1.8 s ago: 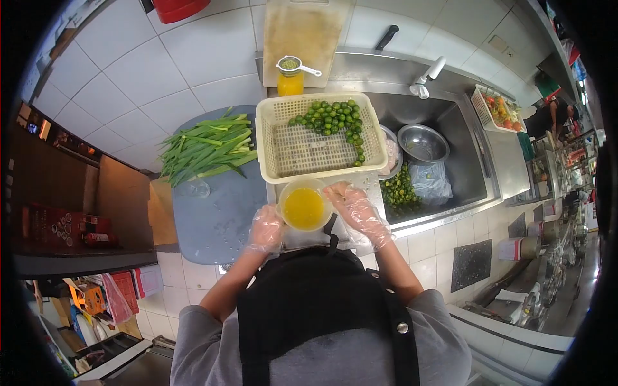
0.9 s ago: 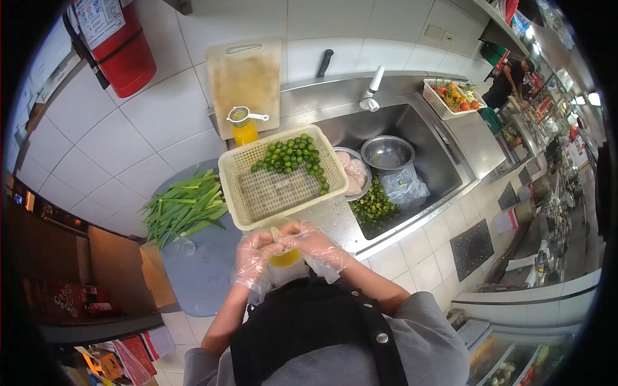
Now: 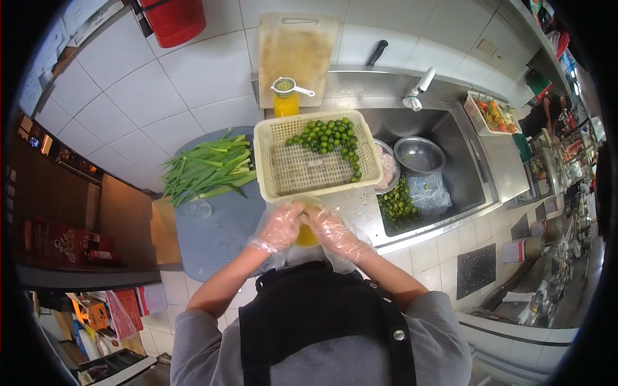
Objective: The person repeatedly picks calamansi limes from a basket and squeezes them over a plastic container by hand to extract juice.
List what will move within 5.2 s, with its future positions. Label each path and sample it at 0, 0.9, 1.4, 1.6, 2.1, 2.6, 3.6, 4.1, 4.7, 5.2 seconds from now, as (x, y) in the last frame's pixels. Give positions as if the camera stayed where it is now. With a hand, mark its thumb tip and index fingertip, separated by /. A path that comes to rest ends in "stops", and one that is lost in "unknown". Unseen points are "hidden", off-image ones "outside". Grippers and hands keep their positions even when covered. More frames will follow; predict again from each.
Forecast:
left hand: (297, 216)/(298, 210) (298, 206)/(297, 199) (291, 214)/(293, 206) (291, 216)/(293, 208) (312, 218)/(307, 201) (307, 225)/(309, 216) (304, 218)/(302, 203) (298, 215)/(301, 209) (301, 214)/(307, 206) (303, 216)/(302, 211)
right hand: (305, 218)/(305, 209) (311, 202)/(313, 202) (298, 211)/(298, 205) (299, 214)/(301, 210) (363, 199)/(360, 193) (336, 156)/(340, 151) (309, 207)/(310, 213) (301, 212)/(304, 212) (307, 220)/(304, 215) (305, 214)/(304, 210)

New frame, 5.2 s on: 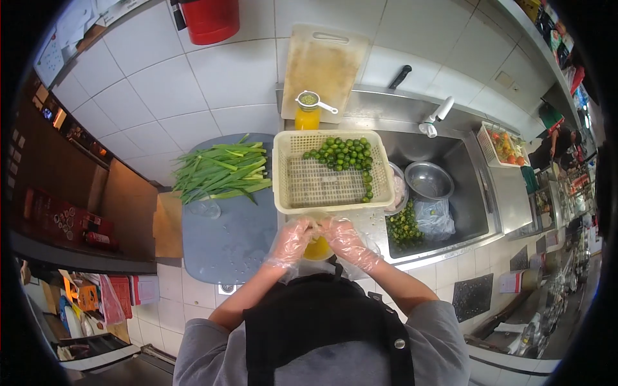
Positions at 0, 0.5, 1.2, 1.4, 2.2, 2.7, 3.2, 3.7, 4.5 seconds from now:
green calamansi lime: hidden hidden hidden hidden hidden (324, 190) (318, 223) stops
right hand: (317, 228)/(317, 224) (323, 240)/(321, 236) (324, 236)/(323, 230) (320, 238)/(321, 234) (360, 179)/(357, 174) (324, 188)/(322, 187) (324, 220)/(319, 220) (318, 230)/(316, 221) (317, 233)/(317, 227)

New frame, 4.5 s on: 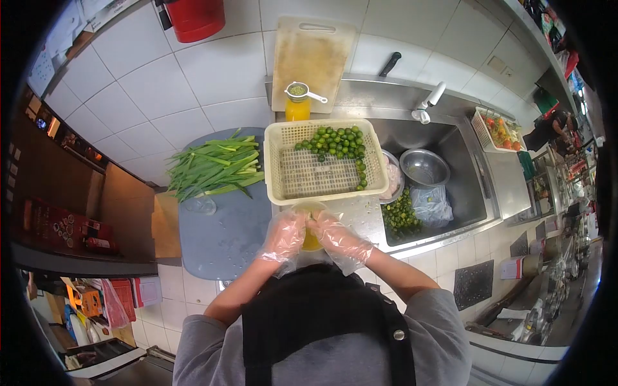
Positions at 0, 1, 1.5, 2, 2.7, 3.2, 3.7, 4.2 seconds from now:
green calamansi lime: hidden hidden hidden hidden hidden (312, 206) (312, 220) (309, 227)
left hand: (303, 221)/(305, 214) (297, 216)/(304, 208) (304, 222)/(303, 223) (314, 218)/(310, 208) (303, 231)/(306, 225) (309, 212)/(310, 196) (307, 225)/(308, 216) (306, 228)/(305, 223)
right hand: (311, 223)/(311, 217) (315, 225)/(310, 219) (314, 224)/(315, 219) (341, 214)/(342, 208) (318, 163)/(318, 157) (321, 204)/(313, 197) (307, 226)/(312, 224) (322, 229)/(321, 223)

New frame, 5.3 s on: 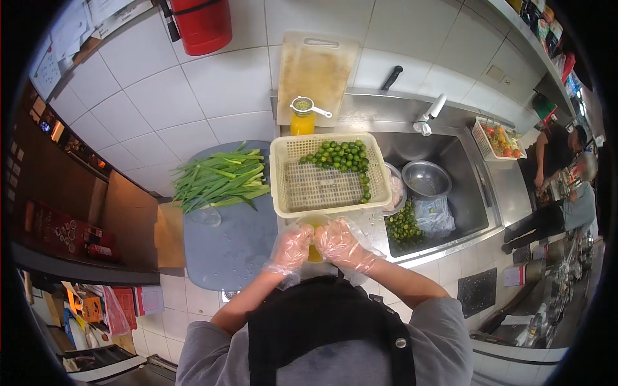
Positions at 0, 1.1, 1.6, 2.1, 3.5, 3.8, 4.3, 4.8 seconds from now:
green calamansi lime: hidden hidden hidden (310, 206) (313, 228) stops
left hand: (309, 235)/(310, 234) (324, 240)/(321, 230) (314, 243)/(314, 238) (305, 217)/(304, 208) (308, 226)/(309, 218) (308, 230)/(311, 221) (308, 231)/(309, 229) (308, 228)/(312, 224)
right hand: (321, 238)/(323, 235) (395, 212)/(398, 205) (324, 165)/(325, 164) (311, 210)/(308, 199) (315, 232)/(313, 224) (316, 233)/(315, 224) (313, 237)/(316, 232) (322, 232)/(321, 224)

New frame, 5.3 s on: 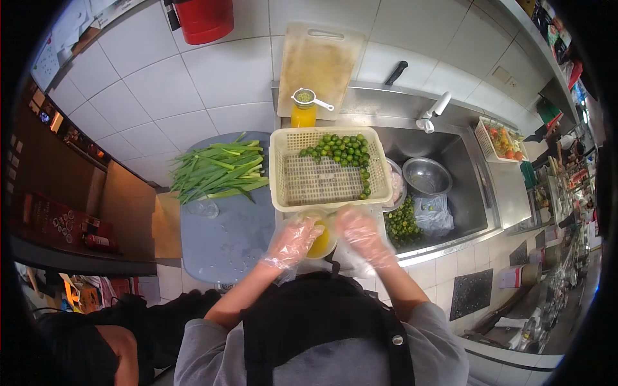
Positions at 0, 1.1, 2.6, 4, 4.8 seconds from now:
yellow calamansi lime: hidden (354, 176) (354, 176) hidden (307, 229)
left hand: (315, 227)/(314, 221) (309, 227)/(312, 218) (301, 228)/(307, 225) (299, 238)/(300, 226) (304, 233)/(304, 233)
right hand: (344, 217)/(347, 215) (323, 212)/(323, 203) (310, 228)/(310, 227) (349, 169)/(349, 170) (313, 237)/(310, 227)

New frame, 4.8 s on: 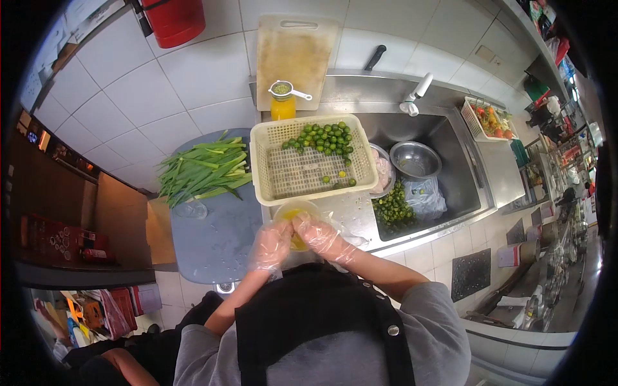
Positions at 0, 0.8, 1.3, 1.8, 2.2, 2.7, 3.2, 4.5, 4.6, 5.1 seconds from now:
small yellowish calamansi lime: (342, 175) (342, 175) (321, 195) (297, 219) (292, 223) (293, 225) hidden hidden hidden hidden
green calamansi lime: (326, 179) (326, 179) (326, 179) (326, 179) (326, 179) (326, 179) (326, 179) (293, 218) (292, 219) (298, 222)
left hand: (289, 225)/(289, 226) (281, 223)/(280, 221) (284, 227)/(283, 223) (291, 213)/(295, 207) (284, 221)/(289, 220) (278, 217)/(278, 216) (275, 217)/(275, 215) (292, 222)/(292, 212) (288, 221)/(287, 213) (291, 226)/(294, 220)
right hand: (299, 230)/(296, 219) (376, 182)/(376, 182) (338, 165)/(339, 162) (299, 214)/(292, 208) (296, 219)/(291, 216) (296, 221)/(292, 227) (381, 180)/(381, 179) (298, 220)/(298, 217) (295, 223)/(297, 218) (298, 224)/(302, 221)

